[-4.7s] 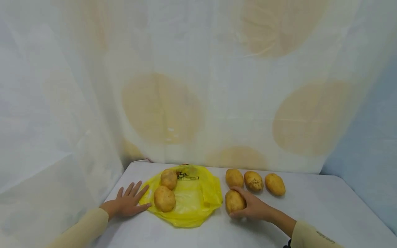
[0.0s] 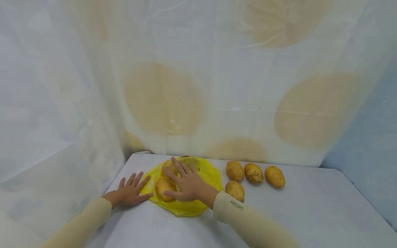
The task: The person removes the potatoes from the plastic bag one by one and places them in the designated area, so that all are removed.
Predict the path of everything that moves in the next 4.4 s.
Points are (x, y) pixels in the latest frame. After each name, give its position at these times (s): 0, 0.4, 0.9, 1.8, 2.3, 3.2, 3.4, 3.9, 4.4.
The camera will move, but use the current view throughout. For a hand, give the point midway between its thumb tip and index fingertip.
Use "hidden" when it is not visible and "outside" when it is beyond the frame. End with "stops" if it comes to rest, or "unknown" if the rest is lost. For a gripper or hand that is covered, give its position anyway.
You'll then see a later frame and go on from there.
large golden potato: (165, 189) (165, 189) (170, 192) (180, 191) (180, 194) (181, 197) (183, 191) (186, 186) (195, 180)
right hand: (165, 181) (152, 197) (162, 198) (176, 194) (174, 197) (176, 199) (178, 194) (182, 186) (189, 180)

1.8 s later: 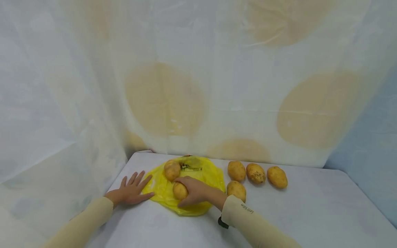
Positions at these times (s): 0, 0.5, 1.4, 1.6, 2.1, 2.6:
large golden potato: (181, 191) (181, 193) (182, 197) (184, 191) (187, 186) (196, 179)
right hand: (177, 193) (175, 197) (177, 198) (179, 193) (183, 185) (191, 180)

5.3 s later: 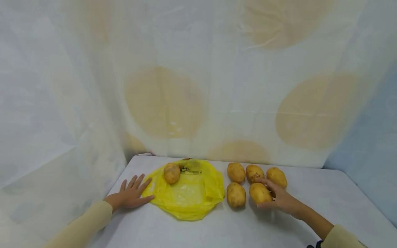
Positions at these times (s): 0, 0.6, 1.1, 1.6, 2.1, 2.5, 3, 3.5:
right hand: (258, 191) (255, 194) (255, 192) (261, 191) (279, 177) (288, 176) (277, 169) (261, 164)

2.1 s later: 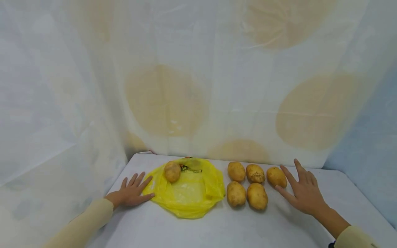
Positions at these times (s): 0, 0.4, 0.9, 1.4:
right hand: (279, 176) (288, 175) (277, 169) (261, 163)

